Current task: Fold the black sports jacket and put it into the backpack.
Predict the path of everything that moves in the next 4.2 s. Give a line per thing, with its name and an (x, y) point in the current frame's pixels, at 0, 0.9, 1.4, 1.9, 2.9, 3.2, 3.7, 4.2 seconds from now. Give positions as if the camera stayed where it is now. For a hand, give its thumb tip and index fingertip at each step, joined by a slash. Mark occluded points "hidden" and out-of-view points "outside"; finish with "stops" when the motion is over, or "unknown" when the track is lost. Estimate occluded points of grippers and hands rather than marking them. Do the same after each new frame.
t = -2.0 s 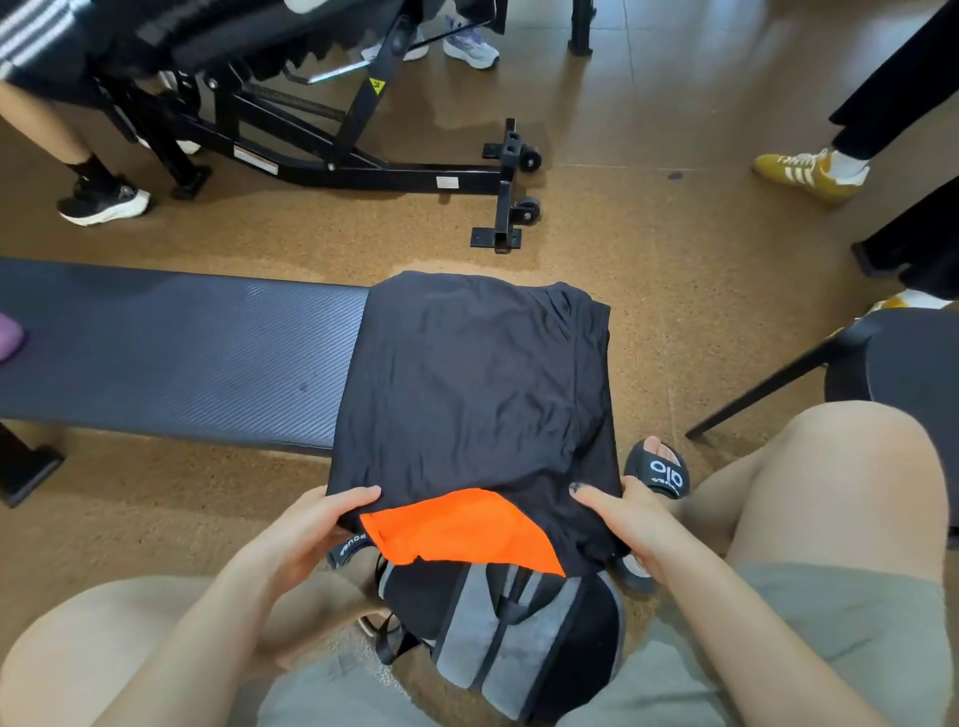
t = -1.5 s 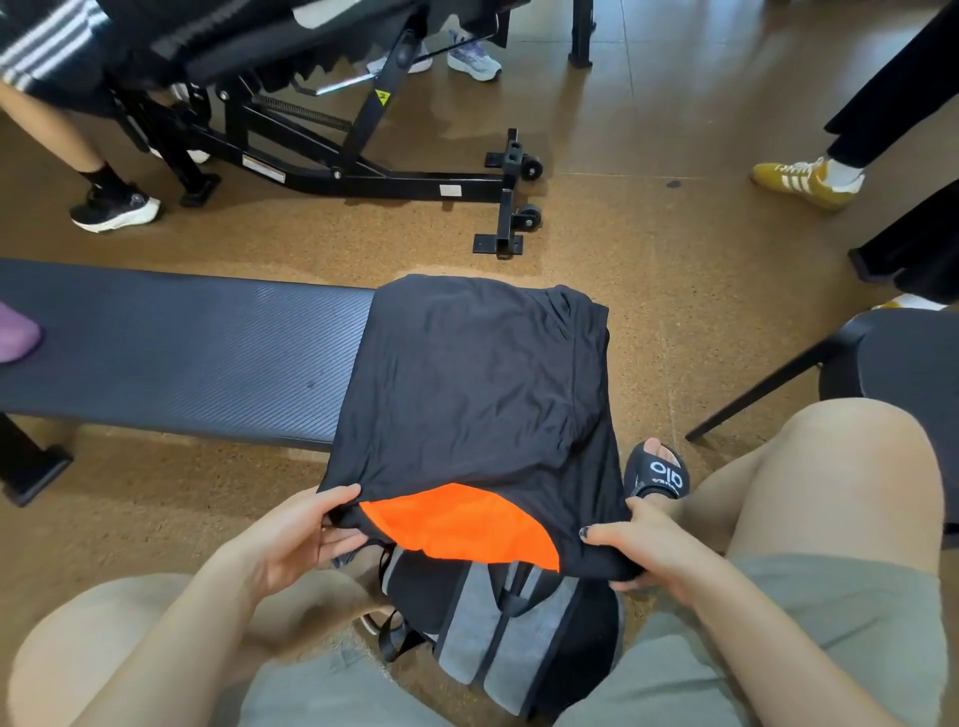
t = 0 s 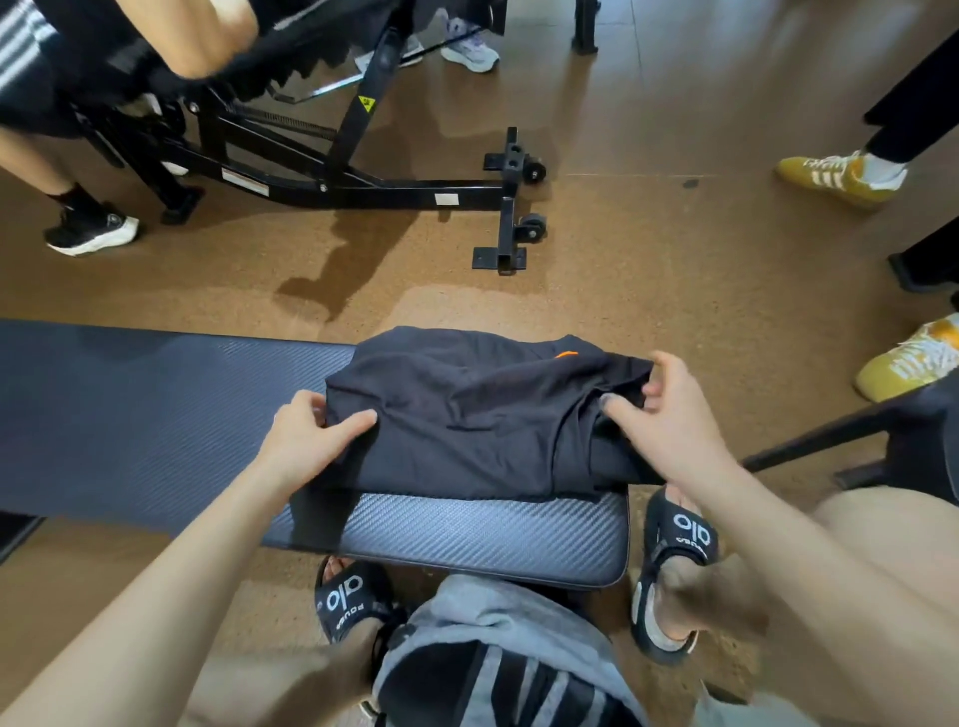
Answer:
black and orange sports jacket: (482, 417) (451, 473) (447, 476) (444, 478) (453, 442) stops
left hand: (373, 412)/(333, 415) (315, 526)/(304, 528) (329, 482)/(321, 458) (314, 490)/(324, 480) (327, 372)/(337, 359) (342, 377)/(347, 369) (357, 394)/(301, 357) (325, 459)/(289, 453)
right hand: (605, 399)/(641, 359) (543, 587)/(517, 528) (521, 496)/(524, 429) (532, 486)/(516, 437) (566, 354)/(569, 345) (577, 370)/(581, 363) (547, 426)/(568, 375) (569, 522)/(602, 506)

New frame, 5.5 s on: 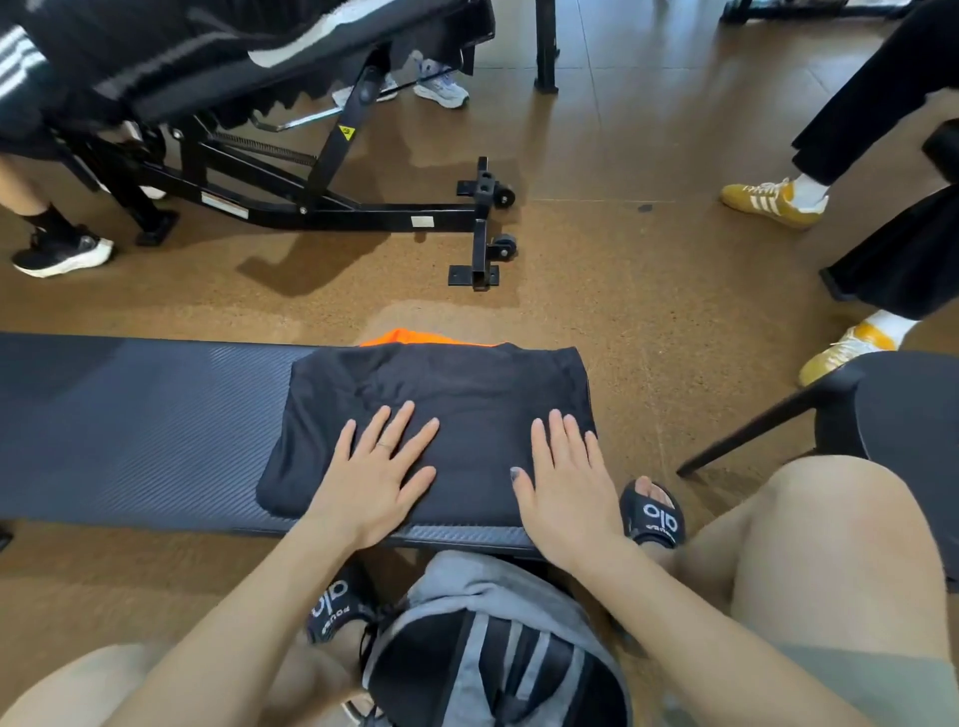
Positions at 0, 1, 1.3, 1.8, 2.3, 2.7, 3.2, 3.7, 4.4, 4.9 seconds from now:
black and orange sports jacket: (450, 427) (447, 433) (432, 426) (437, 436) (462, 466) (464, 475) (388, 451) (377, 442) (415, 422) (400, 446)
left hand: (426, 466)/(430, 417) (407, 384)/(403, 349) (533, 542)/(517, 451) (541, 541)/(518, 455) (510, 592)/(510, 546) (519, 599)/(522, 559) (416, 489)/(427, 473) (350, 461)/(374, 449) (399, 464)/(395, 441) (336, 402)/(329, 411)
right hand: (518, 465)/(540, 418) (500, 381)/(508, 349) (541, 426)/(579, 389) (560, 489)/(607, 471) (583, 601)/(588, 575) (571, 531)/(564, 519) (400, 401)/(416, 389) (425, 405)/(426, 368) (355, 323)/(372, 281) (453, 381)/(460, 349)

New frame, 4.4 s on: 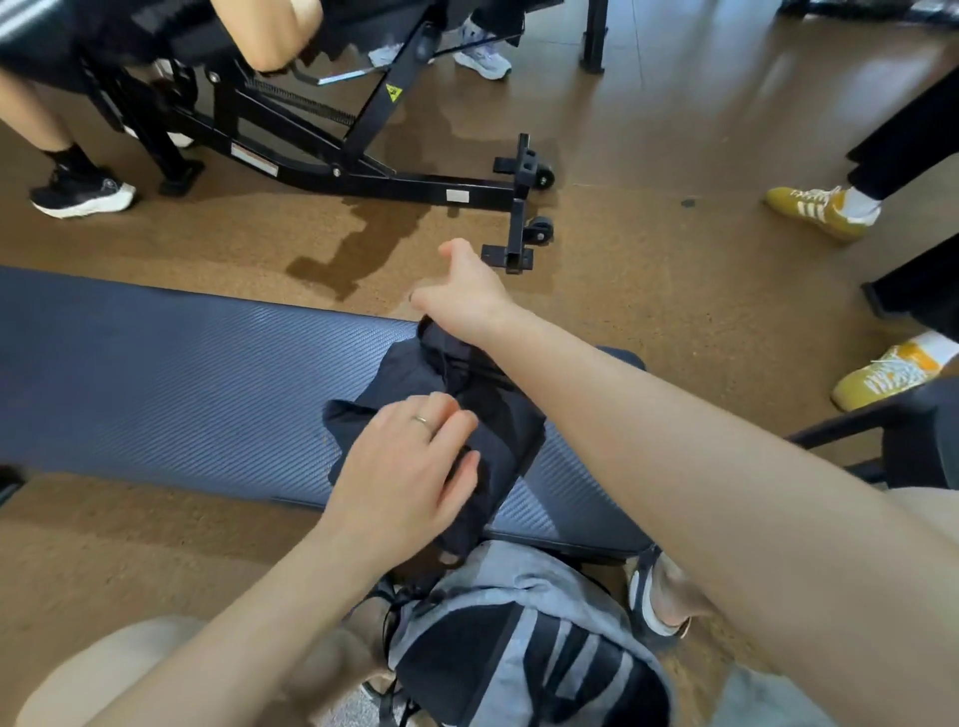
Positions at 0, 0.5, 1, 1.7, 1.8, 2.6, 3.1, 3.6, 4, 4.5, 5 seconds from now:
black and orange sports jacket: (482, 405) (454, 427) (485, 421) (461, 396) (468, 402) (450, 415) (428, 406) (440, 397) (442, 418) (441, 422) (446, 431)
left hand: (470, 448)/(465, 423) (391, 375)/(383, 384) (455, 375)/(453, 334) (475, 461)/(456, 386) (471, 470)/(453, 391) (447, 451)/(414, 381) (310, 426)/(296, 414) (372, 439)/(385, 386) (373, 444)/(386, 398) (372, 481)/(392, 438) (366, 483)/(384, 422)
right hand: (424, 294)/(441, 250) (512, 365)/(521, 332) (499, 328)/(509, 322) (529, 353)/(534, 326) (551, 344)/(550, 335) (509, 366)/(511, 325) (389, 564)/(390, 471) (370, 529)/(376, 435) (440, 562)/(412, 503) (439, 549)/(423, 541) (454, 607)/(430, 583)

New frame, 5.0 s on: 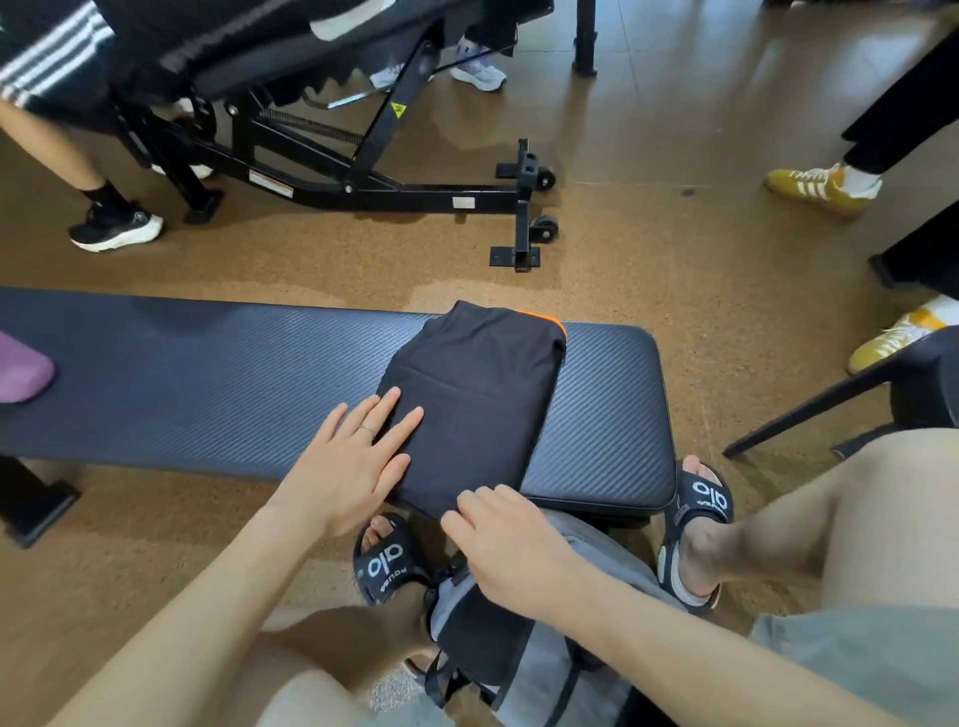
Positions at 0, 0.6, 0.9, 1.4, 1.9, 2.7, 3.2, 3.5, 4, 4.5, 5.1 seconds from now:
black and orange sports jacket: (472, 405) (468, 399) (480, 424) (489, 419) (505, 385) (492, 385) (496, 387) (488, 384) (493, 433) (529, 500) (604, 509)
left hand: (404, 453)/(415, 402) (391, 475)/(434, 423) (430, 546)/(463, 471) (442, 506)/(478, 436) (462, 425)/(449, 385) (439, 348)/(422, 306) (513, 393)/(494, 349) (497, 382)/(465, 339) (493, 461)/(464, 498) (515, 496)/(504, 479) (592, 491)/(593, 495)
right hand: (490, 565)/(468, 542) (489, 521)/(447, 481) (557, 539)/(503, 482) (559, 481)/(513, 441) (549, 379)/(538, 377) (532, 339)/(559, 356) (499, 351)/(498, 313) (505, 360)/(512, 326) (530, 443)/(568, 401) (547, 492)/(586, 490) (640, 490)/(598, 484)

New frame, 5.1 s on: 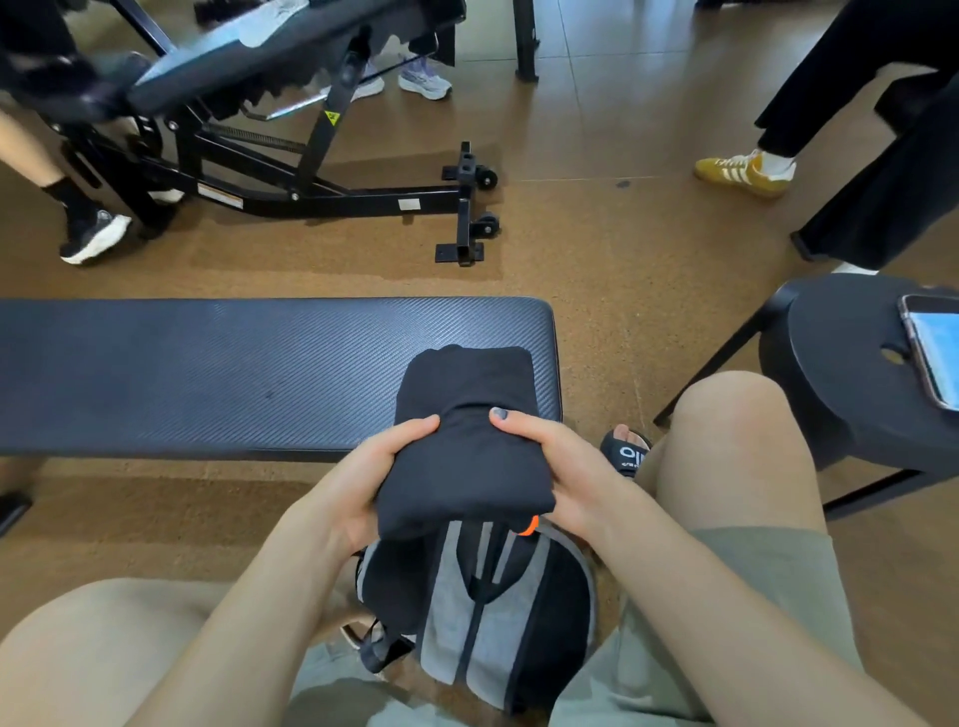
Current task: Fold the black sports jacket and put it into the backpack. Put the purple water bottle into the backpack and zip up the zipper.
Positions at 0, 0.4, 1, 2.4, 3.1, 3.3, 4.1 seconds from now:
black and orange sports jacket: (465, 442) (513, 377) (569, 373) hidden hidden hidden hidden
gray and black backpack: (479, 612) (479, 612) (479, 612) (504, 629) (474, 557) (474, 557) hidden
left hand: (446, 423)/(464, 435) (481, 396)/(461, 386) (504, 475)/(506, 447) (413, 610)/(417, 577) (70, 407)/(41, 406) outside outside
right hand: (484, 418)/(465, 424) (481, 405)/(506, 379) (534, 385)/(547, 372) (466, 577)/(471, 571) (178, 392)/(173, 384) (45, 417)/(60, 373) (34, 358)/(52, 310)

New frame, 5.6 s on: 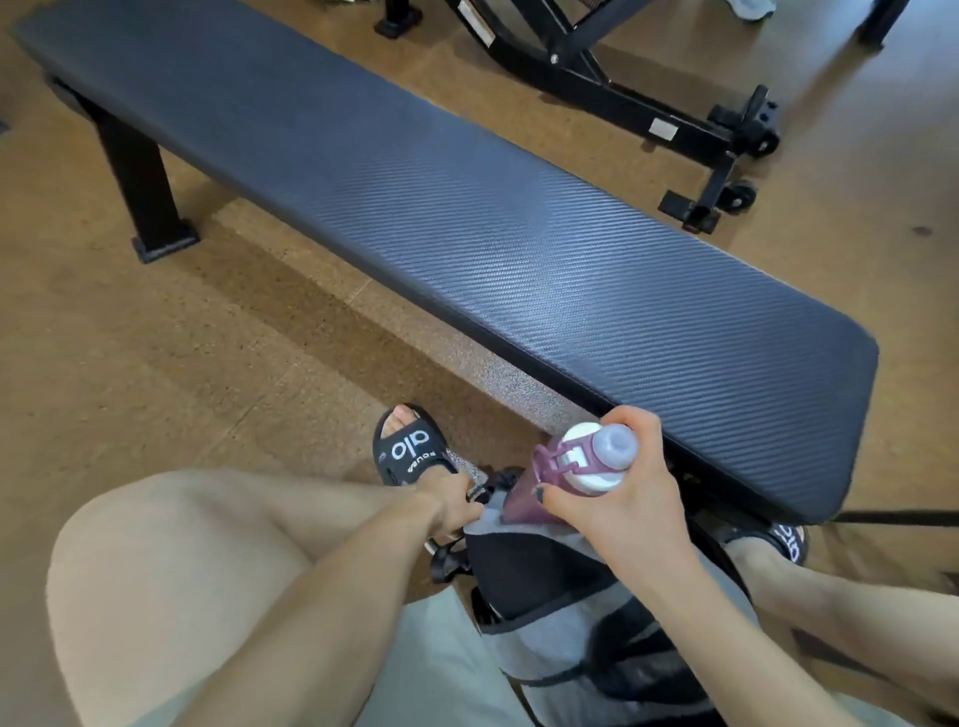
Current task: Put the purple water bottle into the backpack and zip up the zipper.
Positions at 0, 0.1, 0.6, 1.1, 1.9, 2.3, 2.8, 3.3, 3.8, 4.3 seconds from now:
gray and black backpack: (577, 615) (584, 620) (627, 648) (634, 636) (635, 647) (642, 661) (604, 690) (595, 698) (585, 704) (580, 702)
purple water bottle: (569, 472) (573, 472) (581, 464) (555, 496) (589, 523) (614, 558) (609, 584) (605, 610) (594, 606) (587, 594)
left hand: (477, 505)/(457, 500) (484, 505)/(467, 500) (493, 489)/(500, 499) (479, 495)/(489, 498) (502, 486)/(492, 505) (513, 495)/(499, 513) (528, 507)/(515, 518) (531, 516)/(514, 524) (535, 519)/(515, 519) (538, 514)/(528, 511)
right hand: (535, 495)/(596, 427) (543, 503)/(607, 432) (557, 491)/(640, 443) (575, 529)/(570, 479) (596, 556)/(577, 494) (624, 591)/(583, 543) unknown

